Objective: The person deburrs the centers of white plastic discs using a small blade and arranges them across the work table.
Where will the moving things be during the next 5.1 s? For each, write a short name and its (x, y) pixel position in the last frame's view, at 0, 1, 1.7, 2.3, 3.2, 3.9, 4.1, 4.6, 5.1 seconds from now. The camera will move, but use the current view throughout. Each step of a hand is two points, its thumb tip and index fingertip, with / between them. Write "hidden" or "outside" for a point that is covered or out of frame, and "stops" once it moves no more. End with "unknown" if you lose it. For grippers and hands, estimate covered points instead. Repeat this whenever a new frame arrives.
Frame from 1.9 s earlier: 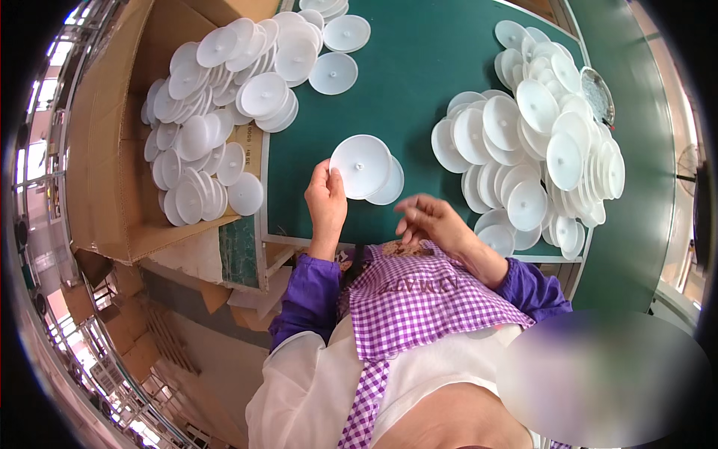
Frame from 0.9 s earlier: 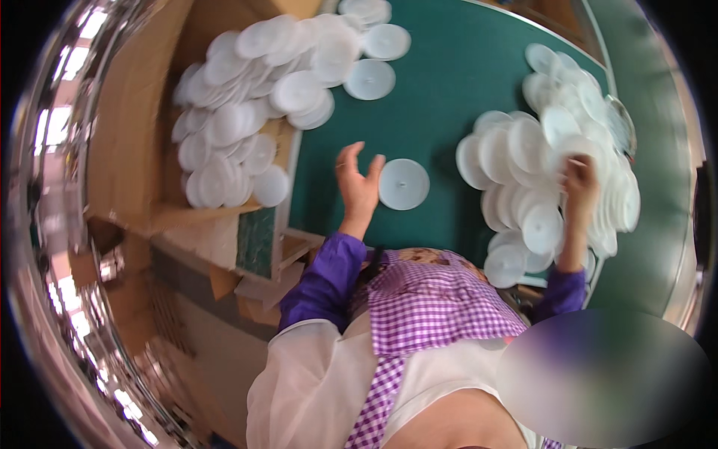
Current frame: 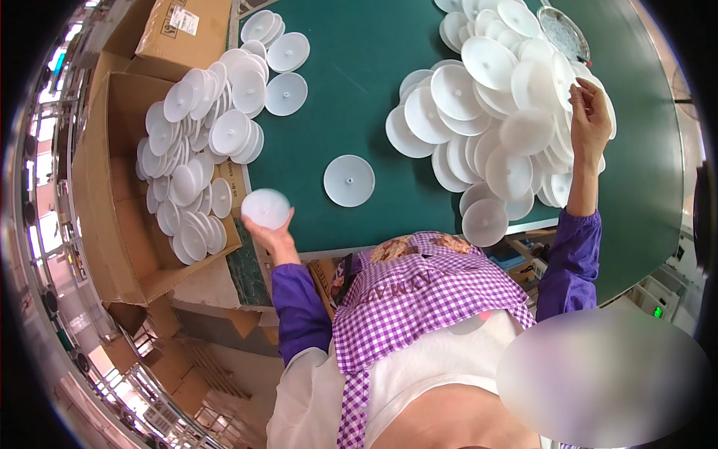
white plastic disc: (266, 209) (347, 182) stops
metal bowl of plastic bits: (563, 36) (563, 36) (563, 36) (563, 36) (563, 36) (563, 36) (563, 36) (545, 29) (540, 32)
white plastic disc: hidden (451, 207) (451, 207) (444, 203) (507, 265) (576, 194) (593, 181) (613, 168) (606, 147)
left hand: (243, 213)/(253, 201) (445, 275)/(460, 271) (419, 213)/(416, 210) (428, 203)/(425, 202) (482, 249)/(482, 235) (560, 186)/(551, 170) (570, 178)/(554, 153) (579, 169)/(556, 147) (590, 141)/(576, 125)
right hand: (572, 87)/(576, 79) (461, 274)/(461, 273) (442, 294)/(444, 294) (446, 298)/(450, 295) (523, 256)/(521, 257) (616, 118)/(613, 114) (590, 71)/(588, 66) (547, 52)/(545, 50) (559, 46)/(557, 46)

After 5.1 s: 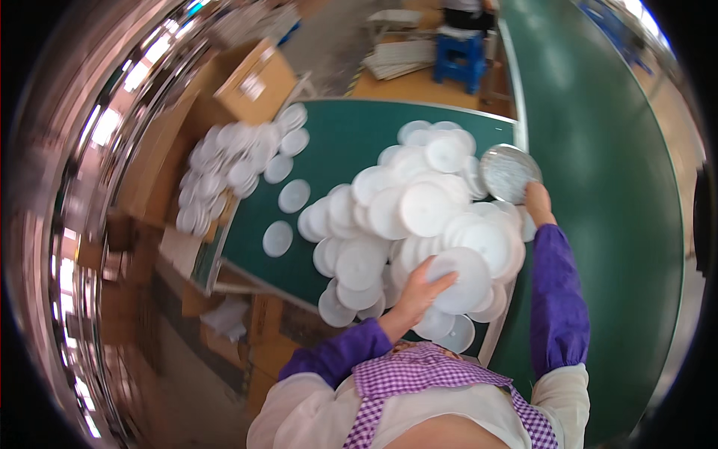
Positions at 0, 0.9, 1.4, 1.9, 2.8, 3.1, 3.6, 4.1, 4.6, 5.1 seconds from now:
small deburring blade: hidden (506, 297) (515, 302) (527, 298) (544, 292) (543, 276) (534, 284) (525, 292) (514, 274) (510, 278)
white plastic disc: (458, 280) (512, 265) (530, 286) (536, 310) (576, 280) stops
white plastic disc: hidden (527, 222) (527, 222) (527, 222) (558, 241) (577, 265) (560, 303) (608, 303) stops
white plastic disc: hidden hidden hidden hidden hidden hidden hidden (536, 247) (552, 271) (547, 307)
left hand: (453, 274)/(451, 259) (493, 249)/(495, 243) (507, 266)/(509, 259) (526, 308)/(528, 300) (538, 232)/(537, 225) (548, 248)/(549, 243) (537, 291)/(543, 278) (497, 227)/(495, 218) (515, 251)/(521, 245) (502, 270)/(513, 248)
right hand: (526, 190)/(525, 190) (517, 292)/(506, 290) (511, 301)/(511, 293) (517, 319)/(513, 314) (542, 293)/(543, 284) (541, 276)/(543, 265) (534, 313)/(535, 313) (521, 296)/(523, 287) (513, 283)/(514, 273) (540, 321)/(541, 320)

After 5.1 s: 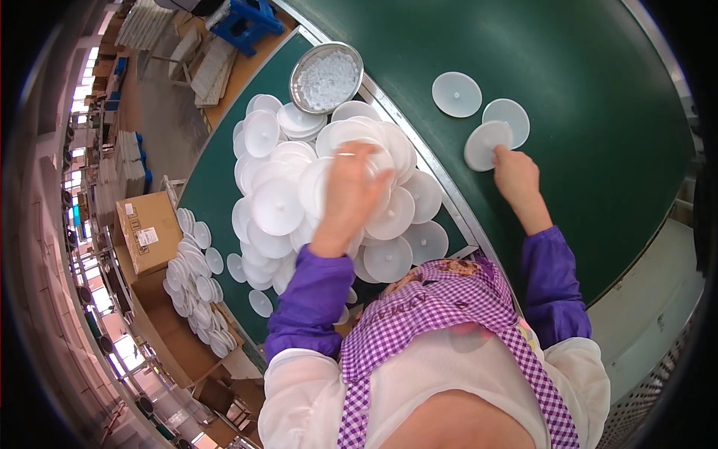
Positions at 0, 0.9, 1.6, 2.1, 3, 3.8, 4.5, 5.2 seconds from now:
small deburring blade: (391, 186) (390, 200) (387, 197) (385, 196) hidden (354, 202) (369, 202) (383, 202)
white plastic disc: (488, 146) (422, 81) stops
white plastic disc: hidden (363, 196) (469, 156) (434, 159) stops
white plastic disc: hidden hidden hidden (355, 185) (512, 138) (489, 100) stops
white plastic disc: hidden hidden hidden hidden (279, 205) (318, 202) (459, 178) (470, 129)
left hand: (388, 176)/(376, 147) (346, 180)/(349, 169) (382, 168)/(367, 137) (341, 164)/(343, 158) (281, 198)/(261, 179) (293, 189)/(293, 177) (412, 199)/(399, 168) (333, 180)/(336, 172)
right hand: (498, 162)/(499, 158) (388, 206)/(384, 198) (501, 167)/(505, 166) (389, 200)/(384, 187) (473, 157)/(474, 153) (350, 212)/(348, 202) (474, 188)/(477, 185) (382, 209)/(378, 197)

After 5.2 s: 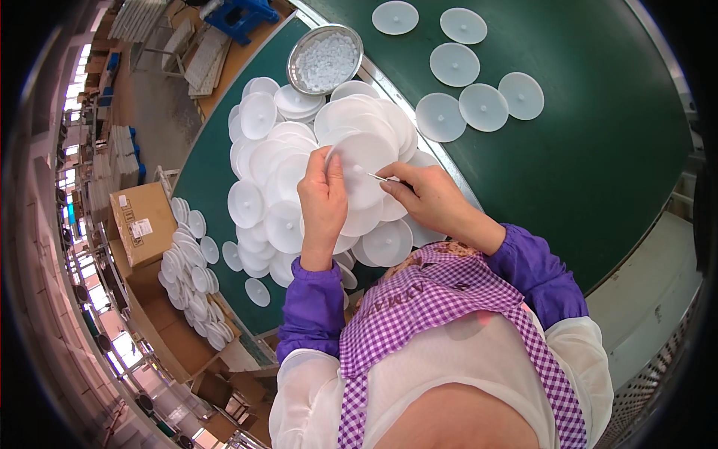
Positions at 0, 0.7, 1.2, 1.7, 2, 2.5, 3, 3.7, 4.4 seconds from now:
small deburring blade: (387, 180) (418, 176) (438, 174) (440, 171) (440, 169) (442, 165) (402, 167) (417, 167) (431, 167)
white plastic disc: (360, 169) (435, 159) (491, 128) stops
white plastic disc: hidden (351, 205) (361, 190) (402, 180) (461, 166) (505, 129) stops
white plastic disc: hidden hidden hidden hidden (353, 164) (362, 169) (388, 158) (436, 168) (468, 79)
white plastic disc: hidden hidden hidden hidden hidden hidden hidden (362, 162) (380, 145)
left hand: (336, 156)/(339, 149) (438, 175)/(434, 153) (358, 186)/(355, 167) (387, 176)/(387, 170) (438, 184)/(436, 166) (348, 148)/(340, 136) (359, 140)/(361, 130) (424, 164)/(423, 146) (364, 127)/(361, 119)
right hand: (387, 186)/(382, 175) (448, 180)/(452, 176) (435, 181)/(432, 170) (405, 201)/(402, 193) (471, 178)/(475, 174) (442, 173)/(443, 167) (403, 174)/(400, 165) (438, 187)/(440, 184) (430, 176)/(428, 164)

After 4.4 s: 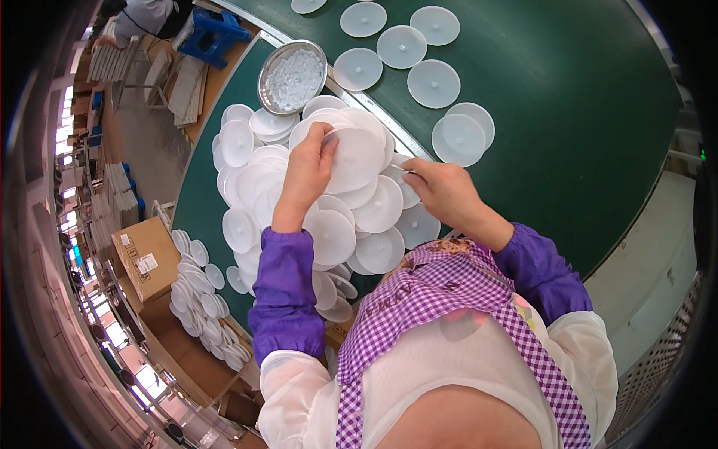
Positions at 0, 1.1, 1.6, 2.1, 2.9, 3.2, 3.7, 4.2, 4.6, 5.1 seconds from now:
small deburring blade: (407, 171) (433, 146) (377, 170) (378, 169) (378, 167) (397, 157) (427, 143) (375, 156) (399, 154) (424, 153)
white plastic disc: (349, 159) (489, 93) (419, 12) stops
white plastic disc: hidden (330, 175) (358, 161) (448, 142) (448, 112) stops
white plastic disc: hidden hidden hidden hidden (363, 159) (398, 156) (453, 103) stops
white plastic disc: hidden hidden hidden hidden hidden hidden (338, 147) (349, 144) (404, 154) (445, 111)
left hand: (335, 141)/(331, 134) (324, 162)/(329, 143) (338, 148)/(338, 138) (388, 146)/(388, 122) (344, 137)/(344, 132) (390, 150)/(385, 143) (327, 139)/(328, 126) (327, 136)/(329, 126) (402, 158)/(397, 142) (354, 144)/(348, 120)
right hand: (407, 180)/(404, 168) (438, 155)/(445, 152) (377, 178)/(375, 168) (462, 156)/(467, 153) (380, 173)/(378, 163) (403, 177)/(407, 175) (434, 150)/(440, 146) (373, 164)/(370, 153) (413, 173)/(418, 169) (426, 160)/(429, 154)

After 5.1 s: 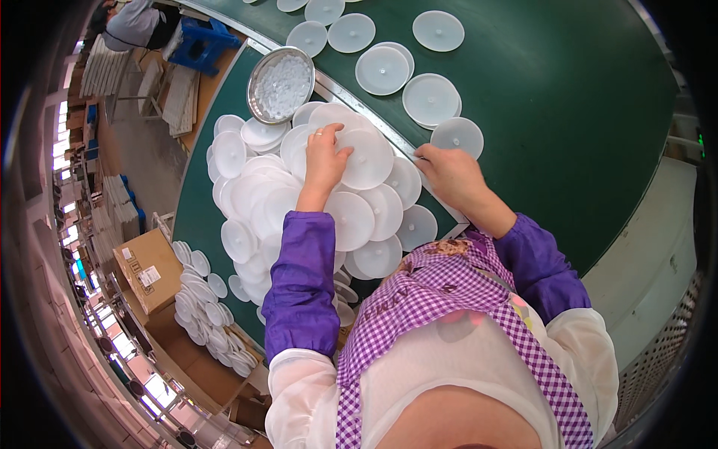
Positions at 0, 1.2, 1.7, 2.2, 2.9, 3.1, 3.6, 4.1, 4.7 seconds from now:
small deburring blade: (417, 156) (423, 138) (373, 166) (380, 177) (390, 193) (385, 190) hidden hidden (418, 168)
white plastic disc: (363, 159) (483, 117) (470, 95) stops
white plastic disc: hidden (328, 166) (351, 157) (414, 168) (446, 128) stops
white plastic disc: hidden hidden hidden hidden (365, 186) (365, 188) (455, 143) (470, 120) (452, 52)
white plastic disc: hidden hidden hidden hidden hidden hidden (358, 217) (359, 177) (382, 165)
left hand: (347, 150)/(340, 126) (317, 153)/(314, 136) (339, 146)/(341, 137) (413, 172)/(407, 164) (355, 166)/(354, 163) (355, 169)/(355, 165) (383, 191)/(376, 169) (348, 163)/(349, 158) (368, 151)/(369, 146)
right hand: (420, 163)/(422, 157) (429, 147)/(431, 140) (372, 173)/(369, 163) (433, 184)/(432, 179) (389, 200)/(385, 192) (385, 198)/(382, 189) (467, 156)/(467, 149) (477, 129)/(475, 120) (423, 170)/(418, 159)

